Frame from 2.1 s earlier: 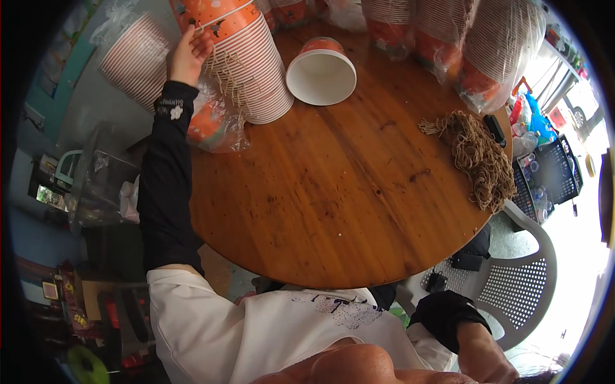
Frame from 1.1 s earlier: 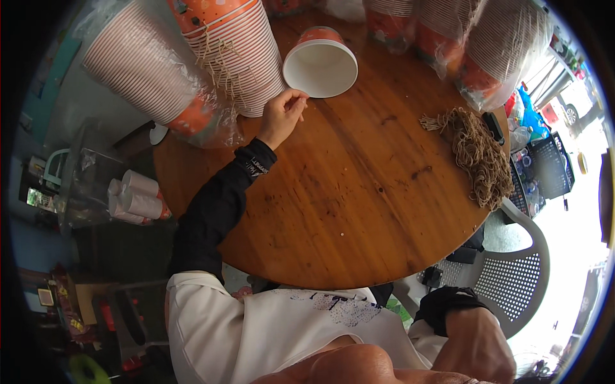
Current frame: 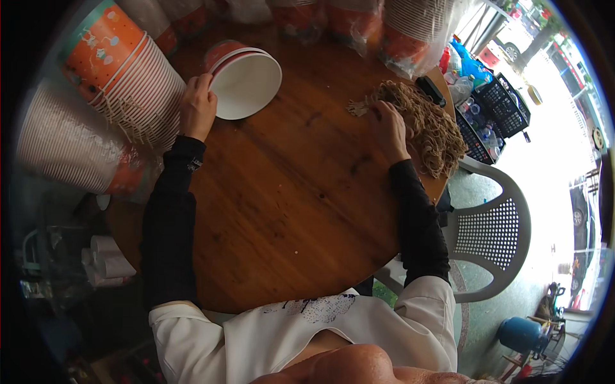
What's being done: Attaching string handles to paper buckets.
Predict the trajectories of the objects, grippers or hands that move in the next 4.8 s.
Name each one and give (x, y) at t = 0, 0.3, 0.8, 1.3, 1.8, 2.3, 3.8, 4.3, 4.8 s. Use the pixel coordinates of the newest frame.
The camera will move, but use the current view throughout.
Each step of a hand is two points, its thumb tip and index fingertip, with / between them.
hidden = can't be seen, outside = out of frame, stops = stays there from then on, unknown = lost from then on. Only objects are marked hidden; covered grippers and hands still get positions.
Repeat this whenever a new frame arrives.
orange Halloween paper bucket: (244, 84) (239, 87) (238, 94) (248, 134) (246, 130) stops
orange Halloween paper bucket: (229, 58) (225, 54) (224, 59) (226, 76) stops
length of twine: hidden hidden hidden hidden hidden (325, 140) (307, 156) (327, 148) (377, 141)
left hand: (209, 89)/(211, 74) (204, 100)/(211, 73) (209, 110)/(206, 81) (206, 158)/(200, 135) (213, 162)/(201, 145) (308, 162)/(311, 148) (296, 153)/(299, 163) (296, 153)/(297, 157) (347, 113)/(368, 97)
right hand: (374, 110)/(374, 106) (309, 101)/(313, 87) (269, 86)/(273, 67) (382, 103)/(382, 100) (375, 107)/(380, 110) (310, 154)/(308, 155) (319, 159)/(318, 154) (361, 125)/(359, 116) (327, 145)/(325, 139)

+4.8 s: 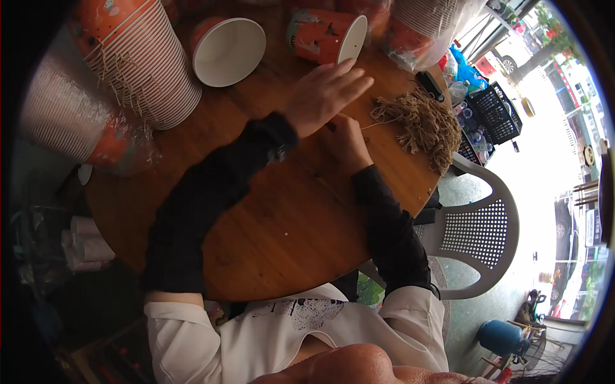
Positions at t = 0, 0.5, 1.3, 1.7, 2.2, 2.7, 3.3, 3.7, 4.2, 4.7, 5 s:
orange Halloween paper bucket: (327, 37) (306, 32) (274, 90) (217, 122) (235, 116) (237, 117) (235, 121) (230, 123) (225, 126) (221, 127) (220, 135)
length of twine: (373, 125) (352, 95) (346, 92) (332, 132) (325, 143) (327, 144) (328, 141) (329, 140) (315, 136) (290, 151) (297, 139)
bundle of brown twine: (427, 125) (427, 125) (427, 125) (427, 125) (427, 125) (427, 125) (427, 125) (427, 125) (423, 127) (415, 104) (402, 102)
left hand: (346, 93)/(368, 78) (318, 77)/(320, 75) (312, 152)/(306, 117) (262, 167)/(251, 148) (260, 169)/(257, 155) (264, 171)/(260, 159) (261, 164)/(261, 146) (249, 163)/(252, 157) (230, 158)/(232, 151) (226, 191)/(234, 189) (252, 204)/(260, 200)
right hand: (321, 125)/(320, 120) (352, 100)/(353, 99) (349, 93)/(345, 94) (277, 144)/(276, 143) (271, 157)/(273, 153) (273, 157)/(276, 154) (273, 154)/(276, 150) (270, 161)/(273, 156) (391, 126)/(397, 108) (395, 87)/(398, 74) (275, 165)/(274, 156)

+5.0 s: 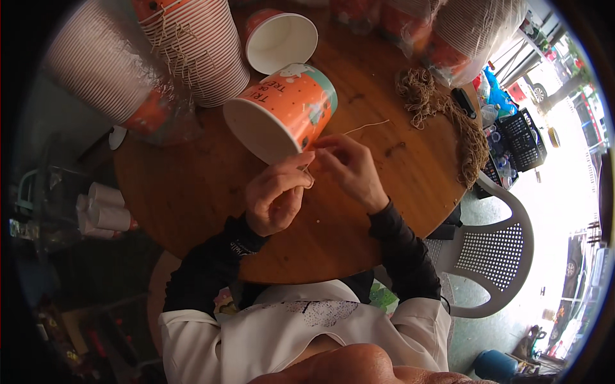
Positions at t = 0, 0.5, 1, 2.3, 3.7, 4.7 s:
orange Halloween paper bucket: (282, 111) (280, 102) (297, 80) (318, 87) stops
length of twine: (348, 132) (346, 136) (320, 135) (335, 130) (320, 142) (319, 137)
left hand: (298, 183)/(308, 180) (307, 154)/(312, 150) (307, 130)/(308, 126) (310, 138)/(310, 137) (312, 136)/(321, 136) (314, 139)/(315, 136)
right hand: (321, 154)/(321, 146) (294, 160)/(293, 150) (330, 151)/(328, 143) (351, 133)/(355, 129) (331, 137)/(328, 128) (327, 146)/(327, 139)

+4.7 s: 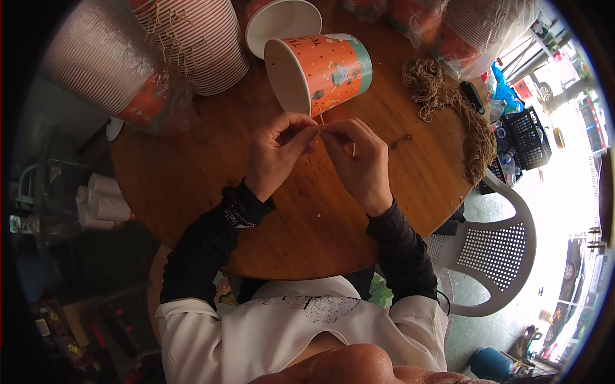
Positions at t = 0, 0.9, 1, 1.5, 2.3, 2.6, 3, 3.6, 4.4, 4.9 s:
orange Halloween paper bucket: (318, 74) (327, 82) (329, 83) (325, 77) (321, 68) (321, 68) (332, 98) (336, 82) (308, 151) (317, 156)
length of twine: (321, 127) (316, 135) (321, 137) (316, 125) (325, 123) (336, 120) (378, 72) (366, 43) (344, 96) (369, 56)
left hand: (316, 128)/(317, 125) (308, 126)/(317, 127) (312, 129)/(320, 128) (297, 120)/(305, 121) (320, 133)/(325, 100) (327, 125)/(328, 118) (311, 99)/(309, 96) (296, 54)/(293, 55) (303, 90)/(299, 83) (310, 90)/(303, 85)
right hand: (330, 136)/(330, 129) (327, 137)/(327, 127) (330, 136)/(331, 127) (339, 122)/(338, 117) (347, 119)/(342, 122) (345, 114)/(349, 101) (465, 43)/(462, 27) (388, 13)/(382, 9) (344, 48)/(346, 38) (430, 28)/(432, 18)

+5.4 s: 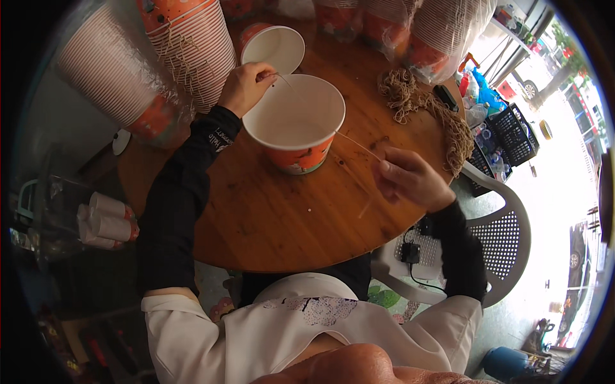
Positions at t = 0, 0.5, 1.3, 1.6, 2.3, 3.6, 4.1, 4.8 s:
length of twine: (341, 134) (343, 136) (341, 139) (340, 140) (339, 141) (335, 125) (338, 120) (308, 115)
left hand: (275, 77)/(272, 71) (313, 174)/(329, 174) (331, 199)/(322, 198) (323, 192)/(312, 192) (317, 190)/(312, 188) (316, 156)/(324, 141) (314, 145)/(317, 144) (304, 119)/(310, 110)
right hand: (381, 163)/(384, 180) (383, 149)/(375, 161) (329, 209)/(332, 196) (326, 206)/(328, 197) (322, 202)/(325, 194) (325, 153)/(321, 158) (334, 157)/(338, 152) (314, 140)/(312, 133)

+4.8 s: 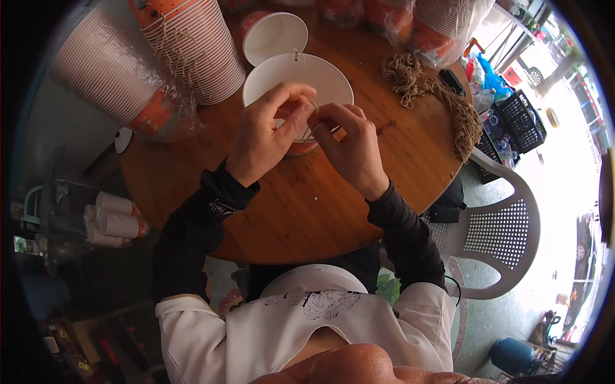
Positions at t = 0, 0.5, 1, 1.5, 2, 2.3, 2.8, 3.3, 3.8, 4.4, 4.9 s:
orange Halloween paper bucket: (298, 102) (288, 111) (300, 97) (287, 77) (291, 77) (289, 74) (295, 76) (298, 76) (296, 78) (301, 75) (296, 80)
length of twine: (311, 101) (317, 92) (313, 86) (306, 77) (301, 78) (297, 68) (301, 67) (307, 67) (306, 70) (308, 68) (309, 75)
left hand: (307, 106)/(313, 95) (299, 115)/(298, 114) (314, 105)/(313, 109) (301, 74)/(303, 78) (295, 83)/(295, 84) (295, 76)/(298, 74) (300, 79)/(300, 70) (295, 77)/(294, 71) (295, 79)/(298, 73) (298, 84)/(307, 79) (300, 100)/(298, 97)
right hand: (318, 127)/(316, 119) (328, 117)/(325, 107) (325, 85)/(317, 73) (319, 73)/(317, 68) (335, 59)/(335, 58) (306, 90)/(304, 81) (306, 81)/(305, 74) (309, 85)/(310, 80) (312, 82)/(313, 74) (315, 81)/(311, 71) (317, 75)/(317, 70)

